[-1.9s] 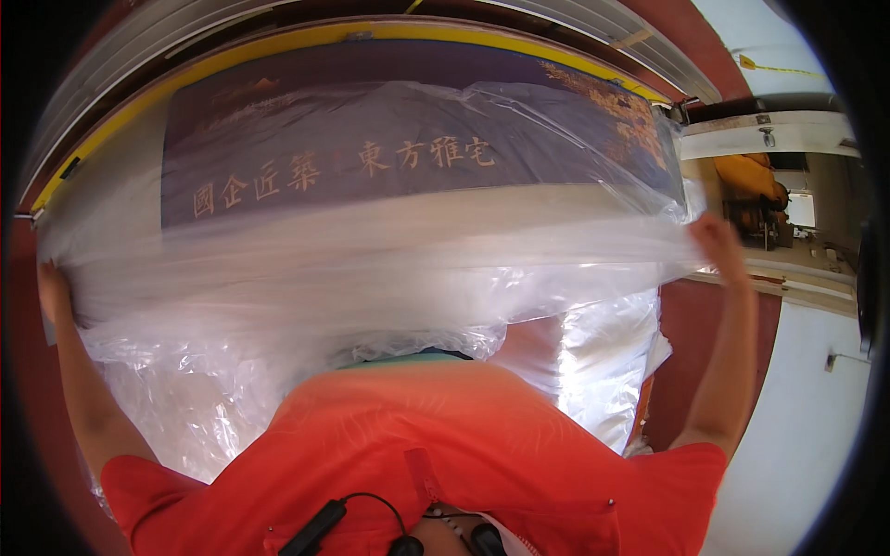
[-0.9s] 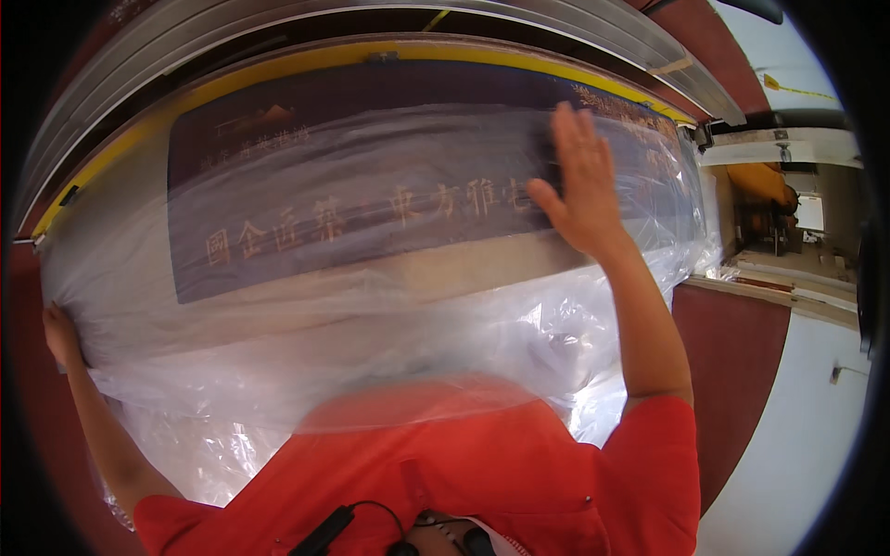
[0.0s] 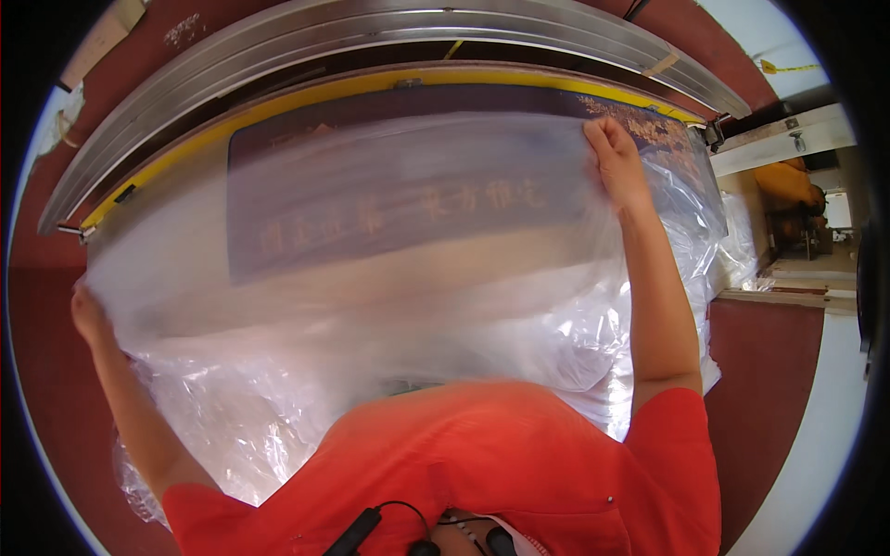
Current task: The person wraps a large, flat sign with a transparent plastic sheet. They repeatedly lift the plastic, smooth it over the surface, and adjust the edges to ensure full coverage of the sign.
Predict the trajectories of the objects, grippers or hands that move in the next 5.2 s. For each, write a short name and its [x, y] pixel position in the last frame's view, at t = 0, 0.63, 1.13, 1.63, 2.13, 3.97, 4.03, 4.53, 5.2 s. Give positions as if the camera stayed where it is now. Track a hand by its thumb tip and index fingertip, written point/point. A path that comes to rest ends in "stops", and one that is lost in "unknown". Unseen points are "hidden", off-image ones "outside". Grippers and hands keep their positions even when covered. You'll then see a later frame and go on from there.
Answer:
large transparent plastic sheet: [382, 271] [392, 231] [397, 239] [394, 267] [452, 279] [380, 247] [381, 245] [342, 270] [338, 312]
left hand: [81, 286]/[87, 283] [110, 190]/[122, 191] [115, 184]/[124, 183] [153, 179]/[154, 174] [190, 243]/[182, 257] [129, 174]/[131, 186] [137, 166]/[135, 182] [135, 178]/[147, 179] [144, 311]/[143, 321]
right hand: [588, 128]/[581, 135] [617, 80]/[615, 96] [610, 81]/[606, 92] [510, 111]/[509, 117] [548, 202]/[562, 154] [600, 71]/[603, 87] [596, 67]/[598, 87] [626, 86]/[617, 96] [637, 87]/[646, 91]

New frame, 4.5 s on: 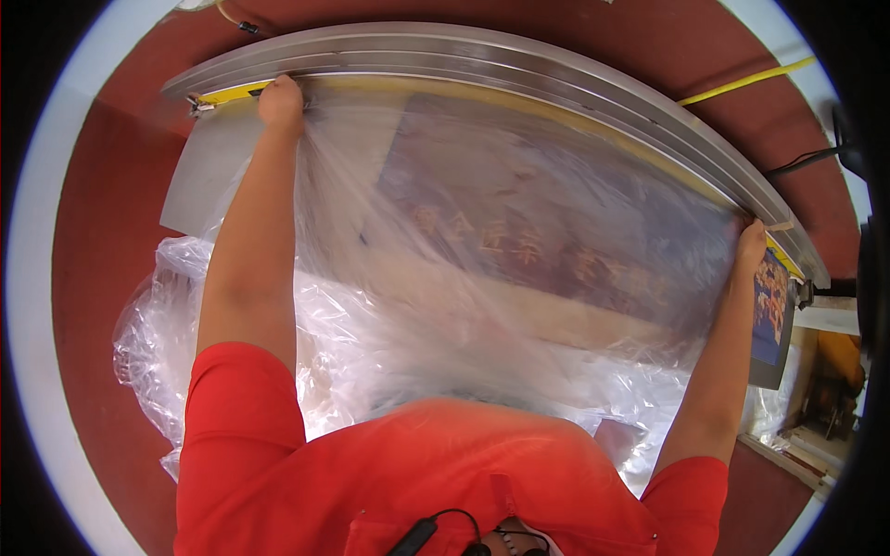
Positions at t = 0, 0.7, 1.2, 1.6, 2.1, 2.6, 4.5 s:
large transparent plastic sheet: [459, 271] [453, 314] [410, 398] [479, 343] [588, 374] [593, 354] [567, 320]
left hand: [280, 80]/[290, 87] [237, 213]/[230, 221] [122, 115]/[133, 113] unknown
right hand: [759, 218]/[747, 223] [771, 231]/[775, 235] [603, 431]/[617, 427] [651, 378]/[665, 356] [791, 388]/[827, 371] [616, 367]/[570, 348] unknown

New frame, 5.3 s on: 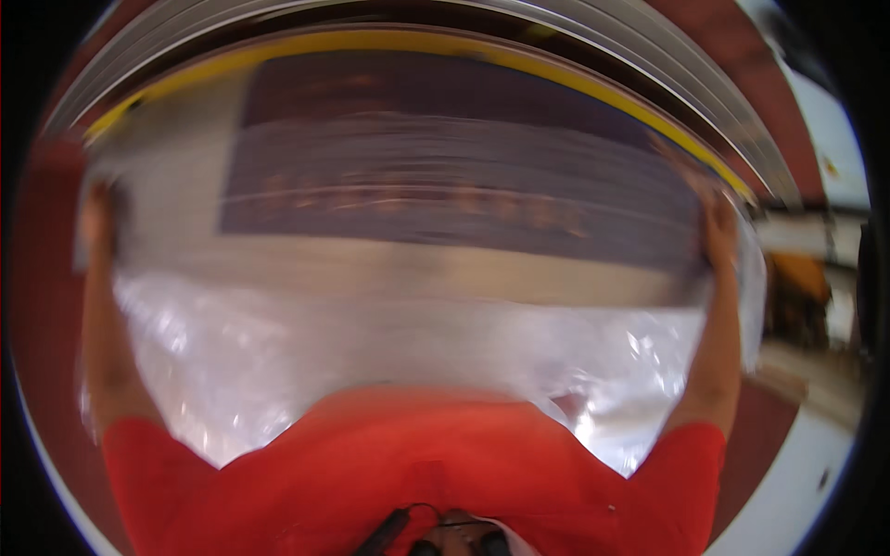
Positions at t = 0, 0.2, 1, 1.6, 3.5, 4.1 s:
large transparent plastic sheet: [410, 271] [296, 306] [226, 336] [405, 388] [457, 305] [438, 226]
left hand: [96, 205]/[90, 199] [102, 183]/[99, 185] [105, 173]/[111, 177] [109, 168]/[106, 165] [60, 255]/[57, 238] [118, 107]/[119, 112]
right hand: [703, 201]/[714, 185] [711, 205]/[716, 186] [184, 411]/[193, 380] [781, 400]/[788, 386] [683, 195]/[690, 194] [704, 142]/[704, 155]

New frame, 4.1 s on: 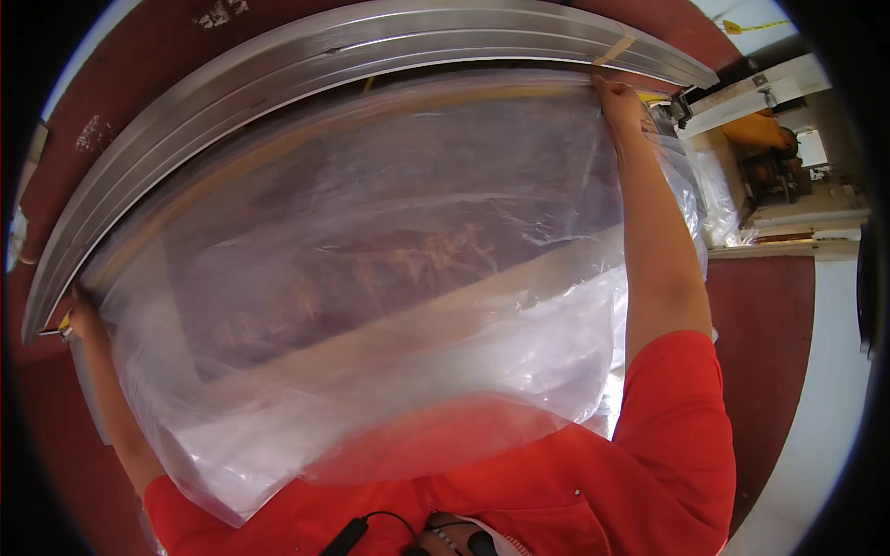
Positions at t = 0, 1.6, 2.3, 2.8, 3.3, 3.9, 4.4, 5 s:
large transparent plastic sheet: [382, 285] [437, 322] [421, 366] [405, 345] [293, 397] [254, 442] [373, 389] [433, 323]
left hand: [79, 281]/[81, 284] [490, 124]/[473, 127] [91, 417]/[88, 420] [93, 323]/[90, 323] [97, 341]/[96, 342] [101, 347]/[102, 349] [97, 324]/[94, 325] [91, 343]/[89, 348]
right hand: [600, 79]/[607, 91] [508, 120]/[499, 132] [641, 256]/[635, 242] [667, 199]/[678, 172] [561, 99]/[556, 75] [205, 499]/[240, 495] [749, 255]/[748, 240] [726, 184]/[747, 139]

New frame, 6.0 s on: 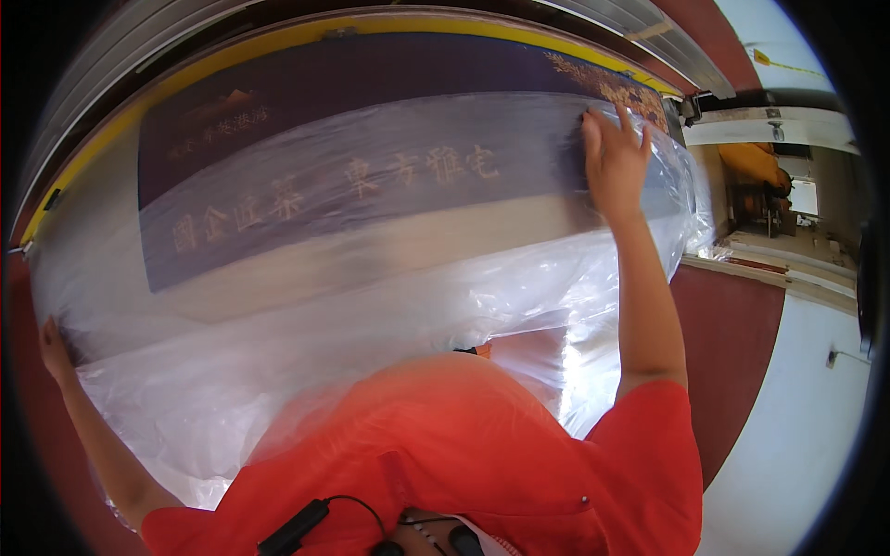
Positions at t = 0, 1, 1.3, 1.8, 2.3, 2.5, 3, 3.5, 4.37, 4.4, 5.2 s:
large transparent plastic sheet: [382, 285] [356, 194] [343, 200] [332, 215] [379, 251] [399, 267] [371, 316] [432, 227] [336, 296] [337, 297] [388, 270]
left hand: [49, 321]/[49, 319] [54, 173]/[56, 191] [41, 197]/[49, 206] unknown
right hand: [583, 132]/[597, 112] [619, 62]/[625, 79] [639, 68]/[632, 76] [589, 49]/[587, 54] [508, 80]/[507, 88] [494, 73]/[496, 77] [499, 283]/[490, 266] [784, 208]/[811, 187] [443, 353]/[408, 326] [449, 352]/[417, 331] [683, 178]/[687, 189]

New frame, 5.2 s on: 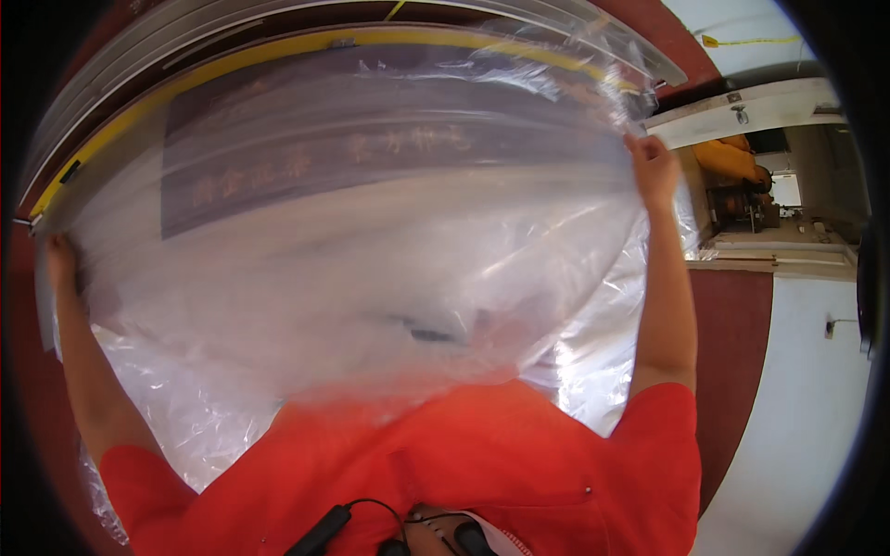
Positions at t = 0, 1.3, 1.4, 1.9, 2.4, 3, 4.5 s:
large transparent plastic sheet: [375, 243] [377, 242] [366, 232] [346, 192] [334, 194] [329, 216] [340, 271]
left hand: [60, 232]/[56, 234] [30, 291]/[31, 288] [25, 268]/[27, 266] [40, 202]/[44, 209] [41, 207]/[47, 206] unknown
right hand: [631, 139]/[638, 150] [560, 94]/[570, 94] [572, 85]/[576, 88] [560, 48]/[567, 62] [589, 65]/[587, 73] [431, 69]/[436, 49] [356, 153]/[363, 126]

